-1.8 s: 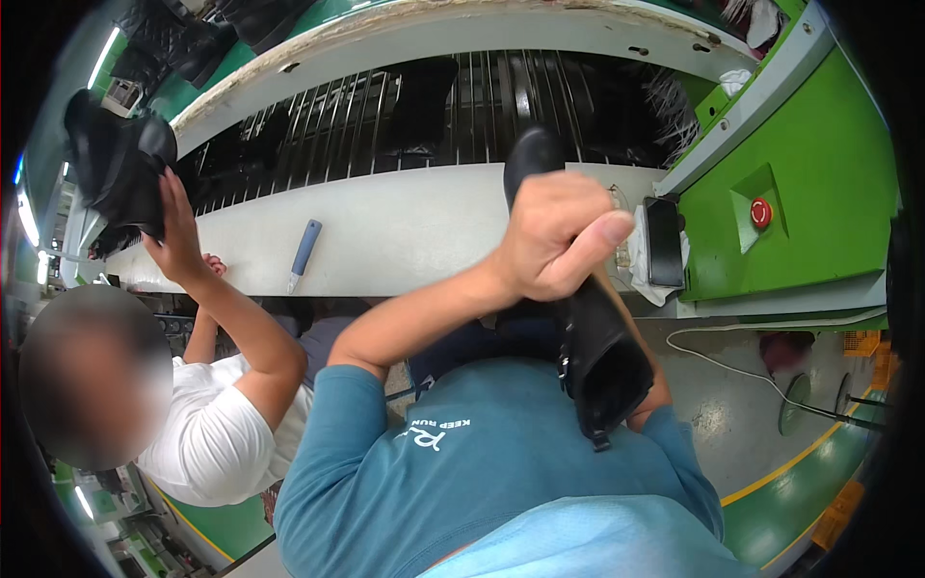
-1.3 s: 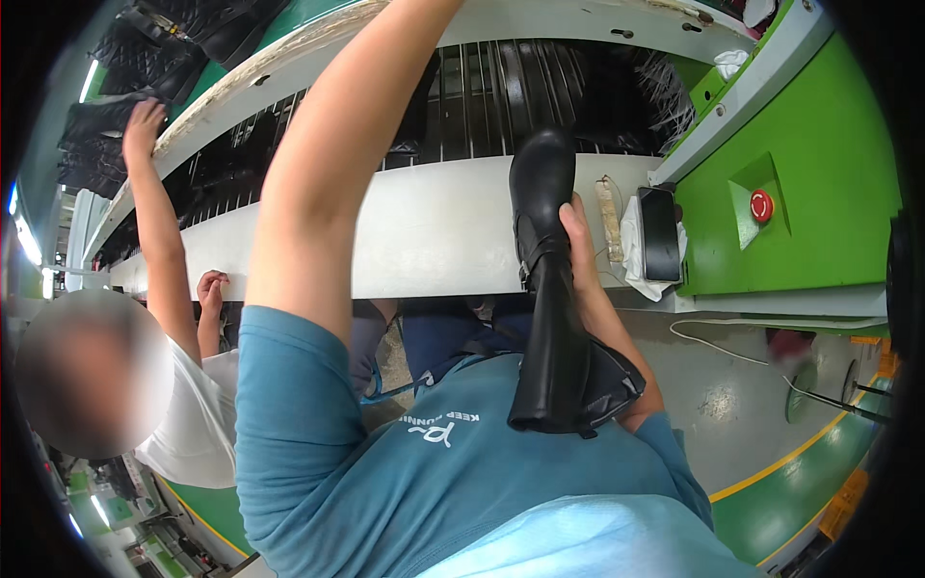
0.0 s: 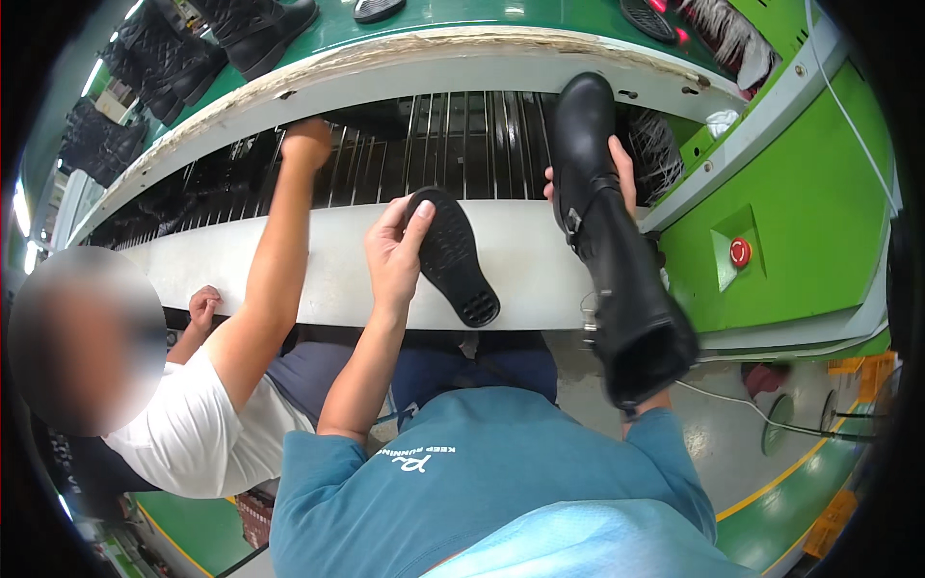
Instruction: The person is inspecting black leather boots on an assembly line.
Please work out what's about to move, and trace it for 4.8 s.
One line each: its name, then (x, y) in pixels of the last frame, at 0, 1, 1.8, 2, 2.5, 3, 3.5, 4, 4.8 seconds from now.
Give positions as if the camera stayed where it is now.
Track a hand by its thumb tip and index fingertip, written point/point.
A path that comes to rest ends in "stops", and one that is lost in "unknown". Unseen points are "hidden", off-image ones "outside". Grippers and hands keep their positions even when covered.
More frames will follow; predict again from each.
tall black leather boot: (614, 253) (525, 380) (506, 383) (507, 384) (510, 390) (507, 390) (523, 383) (533, 380) (561, 344)
black rubber sole: (452, 257) (436, 236) (441, 241) (441, 243) (447, 244) (445, 244) (429, 257) (471, 284) (455, 286)
left hand: (425, 207)/(430, 198) (369, 235)/(461, 207) (364, 263)/(465, 221) (370, 266)/(467, 224) (479, 282)/(463, 232) (477, 287)/(457, 233) (450, 299)/(416, 248) (465, 345)/(436, 269) (452, 357)/(427, 280)
right hand: (612, 137)/(555, 157) (528, 288)/(470, 297) (513, 300)/(467, 305) (514, 300)/(467, 306) (512, 303)/(470, 296) (500, 310)/(470, 299) (506, 337)/(521, 296) (555, 315)/(547, 288) (548, 300)/(536, 258)

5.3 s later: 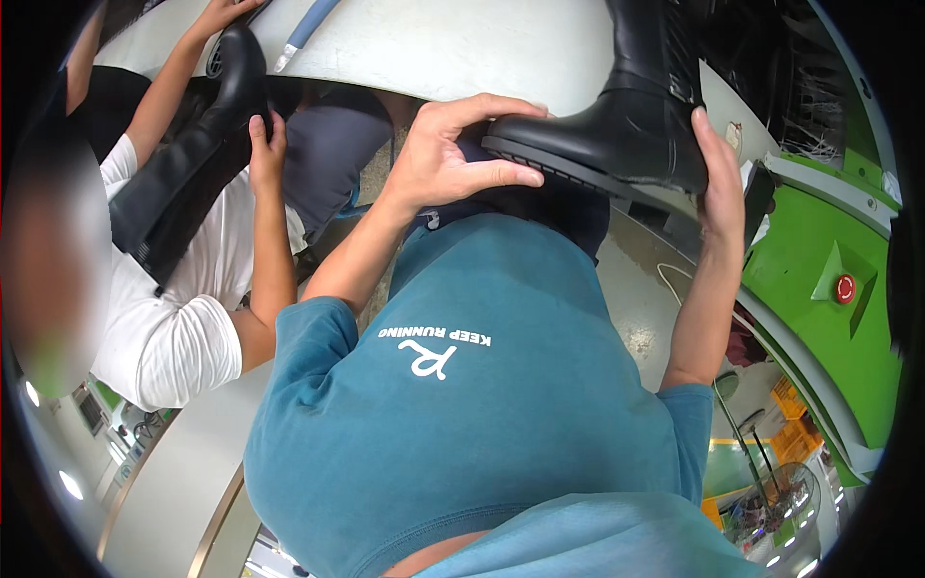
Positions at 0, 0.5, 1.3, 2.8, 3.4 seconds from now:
tall black leather boot: (643, 94) (623, 82) (628, 79) (625, 56) (627, 42)
black rubber sole: (585, 176) (575, 159) (600, 157) (722, 125) (734, 113)
left hand: (529, 182)/(537, 112) (554, 168)/(560, 115) (559, 163)/(549, 123) (645, 124)/(662, 35) (675, 96)/(668, 20)
right hand: (699, 119)/(672, 114) (591, 169)/(603, 142) (666, 101)/(659, 115) (771, 149)/(708, 71) (764, 112)/(721, 66)

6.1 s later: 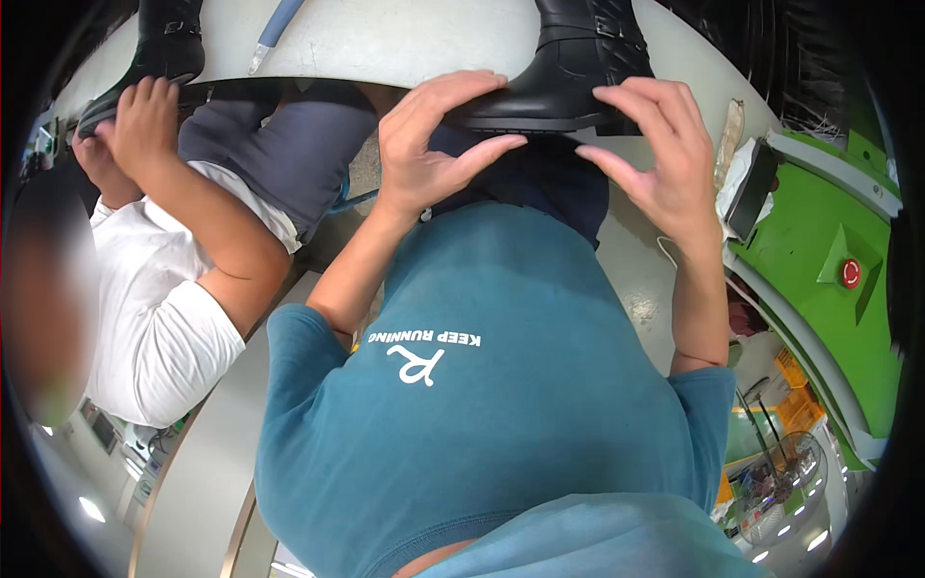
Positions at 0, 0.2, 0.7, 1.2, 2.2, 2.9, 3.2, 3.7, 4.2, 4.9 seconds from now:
tall black leather boot: (585, 51) (583, 61) (572, 60) (577, 65) (592, 25) hidden hidden hidden hidden hidden
black rubber sole: (556, 126) (565, 129) (569, 127) (599, 123) (557, 166) hidden hidden hidden hidden hidden
left hand: (518, 138)/(494, 82) (558, 142)/(557, 87) (571, 128)/(568, 89) (567, 116)/(556, 93) (540, 158)/(522, 93) (502, 53)/(483, 29) (499, 53)/(487, 34) (509, 51)/(499, 34) (501, 50)/(490, 35) (603, 75)/(604, 29)
right hand: (599, 148)/(611, 91) (600, 137)/(609, 110) (599, 127)/(607, 112) (618, 137)/(633, 89) (617, 69)/(613, 31) unknown

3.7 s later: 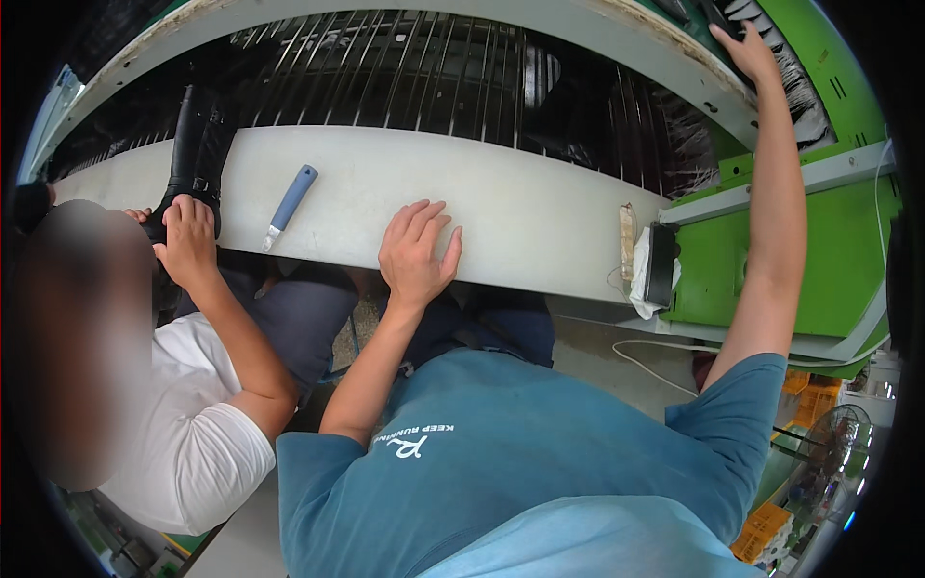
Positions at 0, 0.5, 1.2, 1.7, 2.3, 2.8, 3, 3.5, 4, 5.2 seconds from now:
black rubber sole: (721, 20) (746, 62) (527, 224) (526, 227) (525, 227) (509, 226) (506, 226) (430, 178) stops
tall black leather boot: (578, 104) (578, 104) hidden hidden hidden hidden (606, 85) (618, 193) (624, 249) (557, 215)
left hand: (450, 232)/(442, 221) (445, 233)/(436, 223) (512, 233)/(506, 199) (512, 235)/(505, 201) (500, 237)/(492, 203) (491, 234)/(478, 203) (480, 233)/(466, 204) (486, 224)/(433, 175) (634, 314)/(623, 243) (515, 286)/(502, 266)
right hand: (703, 19)/(729, 12) (770, 74)/(780, 67) (558, 132)/(548, 115) (561, 131)/(547, 117) (563, 142)/(563, 101) (583, 126)/(586, 113) (616, 90)/(620, 83) (673, 155)/(678, 162) (674, 240)/(682, 243) outside

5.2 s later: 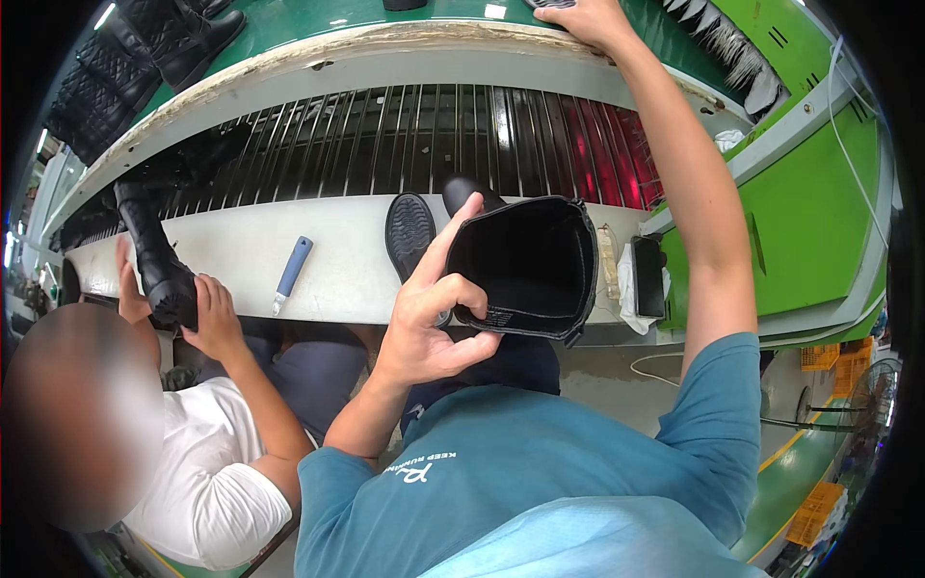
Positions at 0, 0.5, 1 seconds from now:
black rubber sole: (552, 4) (653, 50) (688, 106)
right hand: (541, 8)/outside (670, 113)/(701, 62) (688, 185)/(743, 136)

